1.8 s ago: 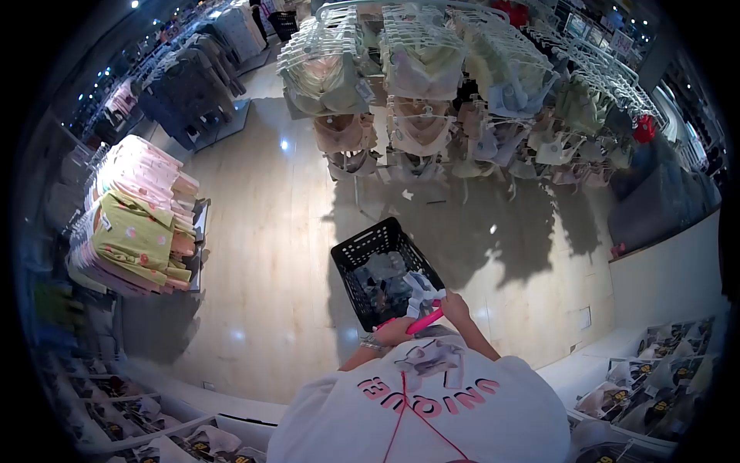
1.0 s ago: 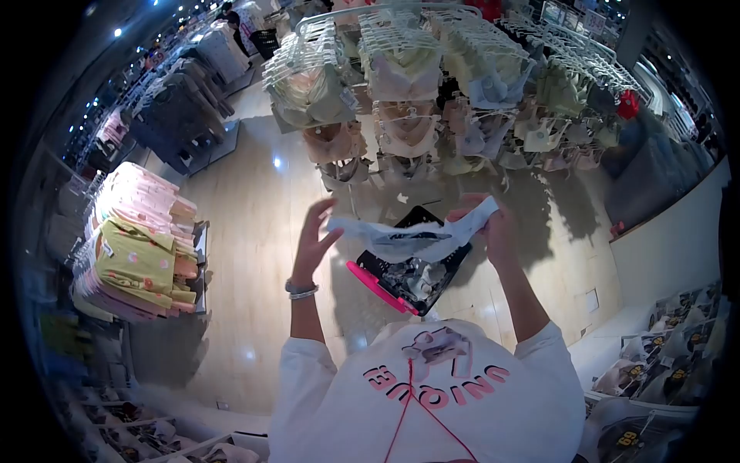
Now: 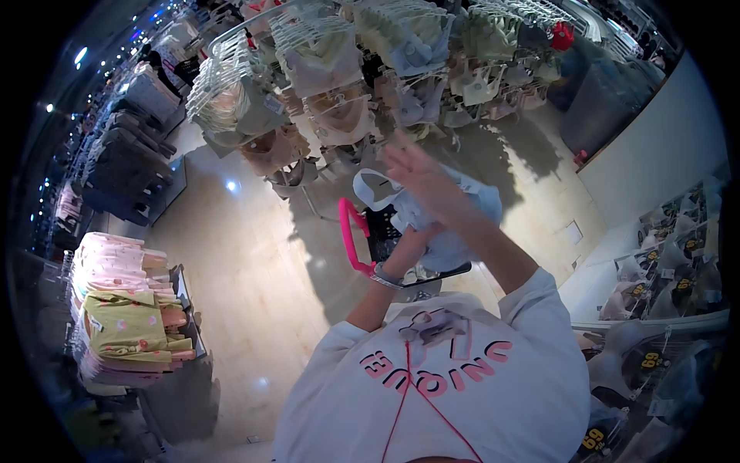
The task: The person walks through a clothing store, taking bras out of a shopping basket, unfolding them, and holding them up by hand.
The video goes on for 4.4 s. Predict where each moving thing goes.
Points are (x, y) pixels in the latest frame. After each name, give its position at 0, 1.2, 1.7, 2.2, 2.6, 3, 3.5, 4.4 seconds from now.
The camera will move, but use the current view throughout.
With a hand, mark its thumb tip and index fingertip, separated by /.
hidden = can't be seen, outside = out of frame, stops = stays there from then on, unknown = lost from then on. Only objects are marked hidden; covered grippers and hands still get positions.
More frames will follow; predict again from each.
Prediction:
black shopping basket with pink handle: (387, 241) (387, 241) (387, 241) (387, 241) (401, 232) (427, 223) (420, 225) (462, 222)
light blue bra: (451, 220) (386, 253) (350, 295) (358, 262) (433, 169) (532, 165) (489, 266) (485, 338)
left hand: (440, 224)/(441, 210) (382, 268)/(379, 252) (347, 303)/(353, 298) (311, 272)/(322, 266) (359, 226)/(346, 221) (370, 217)/(372, 220) (373, 209)/(374, 211) (480, 285)/(489, 297)
right hand: (397, 164)/(394, 140) (403, 253)/(399, 242) (350, 293)/(350, 281) (367, 237)/(368, 234) (446, 171)/(449, 163) (555, 187)/(557, 182) (490, 291)/(516, 300) (470, 351)/(489, 351)

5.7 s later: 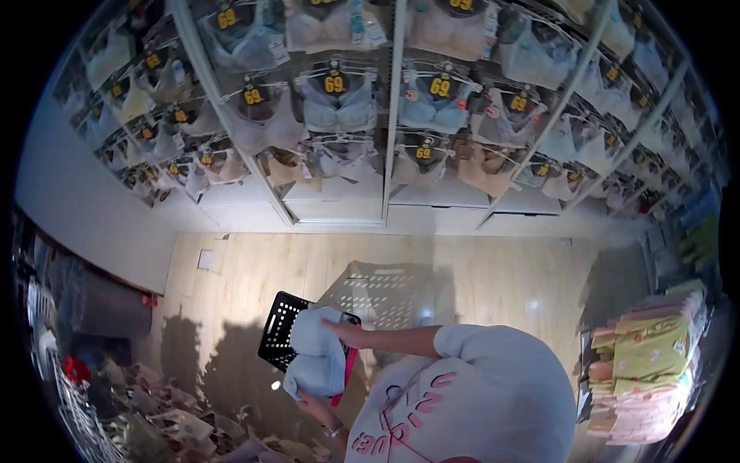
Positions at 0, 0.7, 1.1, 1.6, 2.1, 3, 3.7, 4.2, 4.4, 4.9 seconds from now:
black shopping basket with pink handle: (291, 336) (323, 340) (334, 332) (354, 315) (376, 299) (452, 273) (509, 242) (509, 238) (510, 235) (502, 234)
light blue bra: (316, 353) (344, 359) (337, 374) (334, 358) (345, 336) (414, 282) (493, 244) (495, 244) (499, 241) (474, 240)
left hand: (298, 386)/(298, 381) (317, 388)/(319, 389) (301, 392)/(305, 388) (277, 345)/(278, 350) (295, 306)/(295, 305) (394, 238)/(389, 240) (467, 213)/(460, 214) (472, 208)/(464, 210) (475, 209)/(469, 213) (471, 202)/(465, 206)
right hand: (320, 319)/(316, 329) (342, 359)/(356, 357) (344, 386)/(359, 387) (321, 382)/(336, 388) (328, 339)/(333, 356) (400, 285)/(399, 295) (484, 244)/(479, 254) (485, 242)/(483, 251) (489, 240)/(487, 252) (468, 245)/(470, 243)

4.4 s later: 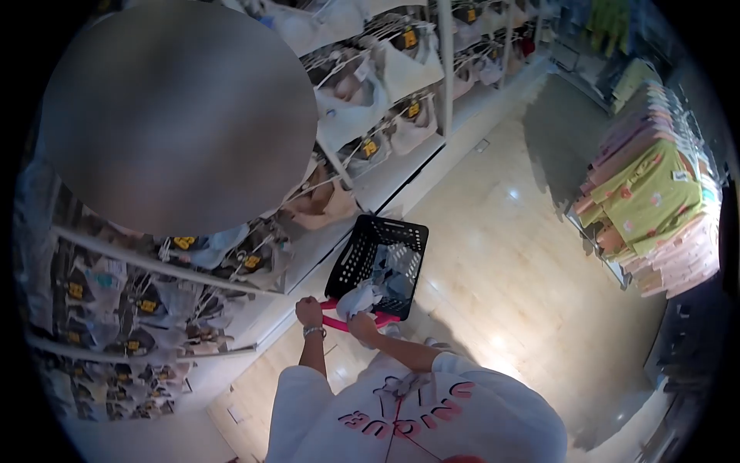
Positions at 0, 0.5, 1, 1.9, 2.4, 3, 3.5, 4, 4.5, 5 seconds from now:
black shopping basket with pink handle: (377, 269) (351, 285) (401, 296) (543, 284) (577, 225) (591, 151) (594, 127) (603, 118) (597, 92) (591, 76)
light blue bra: (360, 302) (340, 317) (357, 296) (500, 277) (529, 224) (572, 172) (586, 163) (593, 139) (591, 115) (589, 100)
left hand: (312, 296)/(313, 301) (301, 296)/(302, 301) (324, 256)/(326, 258) (464, 234)/(453, 237) (498, 186)/(489, 189) (552, 147)/(540, 151) (566, 139)/(555, 144) (575, 120)/(566, 125) (575, 98)/(568, 103) (573, 80)/(568, 84)
right hand: (346, 316)/(356, 323) (336, 329)/(339, 322) (341, 298)/(345, 308) (489, 269)/(485, 276) (528, 215)/(523, 229) (569, 170)/(565, 184) (586, 156)/(584, 170) (592, 135)/(591, 144) (590, 112)/(590, 121) (589, 95)/(588, 103)

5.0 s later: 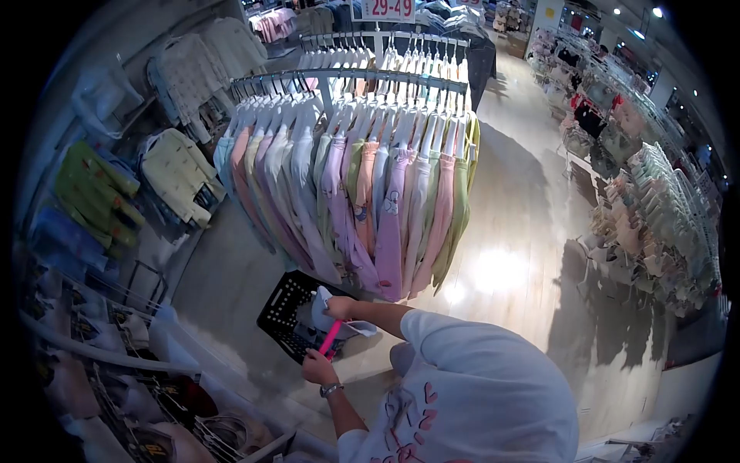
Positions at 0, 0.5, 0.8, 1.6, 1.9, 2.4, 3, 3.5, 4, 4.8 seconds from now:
black shopping basket with pink handle: (303, 318) (263, 261) (246, 246) (213, 266) (211, 275) (224, 285) stops
light blue bra: (328, 311) (289, 293) (277, 282) (278, 281) (281, 293) (281, 313) (273, 283) (273, 284) stops
left hand: (308, 350)/(315, 356) (259, 319)/(263, 327) (246, 304)/(250, 312) (253, 306)/(255, 322) (250, 313)/(250, 329) (265, 329)/(267, 340) (263, 306)/(276, 311) (257, 300)/(270, 301) (250, 295)/(263, 296) (238, 292)/(245, 294)
right hand: (322, 313)/(334, 312) (284, 293)/(296, 298) (272, 285)/(285, 291) (275, 280)/(289, 288) (276, 293)/(291, 301) (275, 318)/(290, 330) (275, 281)/(278, 286) (290, 273)/(295, 272) (308, 280)/(311, 280) (315, 281)/(318, 280)

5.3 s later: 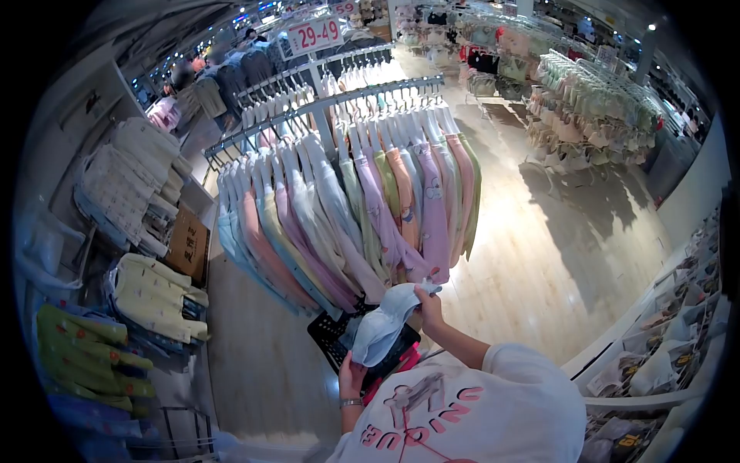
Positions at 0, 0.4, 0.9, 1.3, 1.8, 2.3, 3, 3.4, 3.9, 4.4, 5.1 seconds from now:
light blue bra: (385, 323) (391, 322) (388, 324) (375, 324) (383, 334) (385, 333) (389, 333) (389, 344) (369, 361) (381, 357) (378, 358)
left hand: (348, 353)/(357, 350) (353, 349)/(362, 344) (356, 350)/(358, 342) (344, 342)/(339, 328) (360, 334)/(363, 330) (369, 335)/(372, 334) (375, 340)/(379, 338) (376, 348)/(374, 357) (374, 362)/(368, 369) stops
right hand: (417, 289)/(415, 290) (421, 292)/(418, 292) (422, 297)/(419, 300) (421, 301)/(417, 304) (413, 315)/(413, 321) (412, 318)/(414, 322) (409, 319)/(408, 317) (413, 319)/(412, 320) (584, 238)/(586, 211) unknown

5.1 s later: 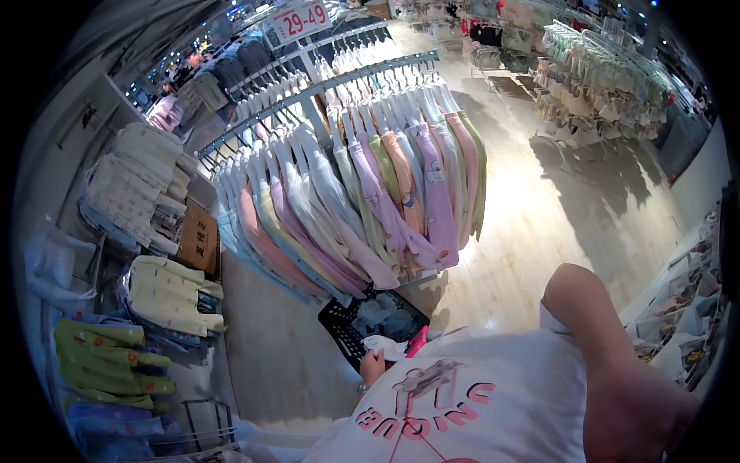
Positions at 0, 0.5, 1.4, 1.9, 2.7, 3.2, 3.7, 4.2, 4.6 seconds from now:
light blue bra: (385, 347) (388, 346) (459, 298) (452, 336) (464, 296) (395, 277) (343, 351) (319, 460) outside
left hand: (382, 350)/(377, 358) (386, 349)/(382, 359) (444, 326)/(436, 320) (442, 329)/(442, 338) (450, 331)/(460, 308) (348, 325)/(336, 311) (289, 417)/(279, 413) outside outside

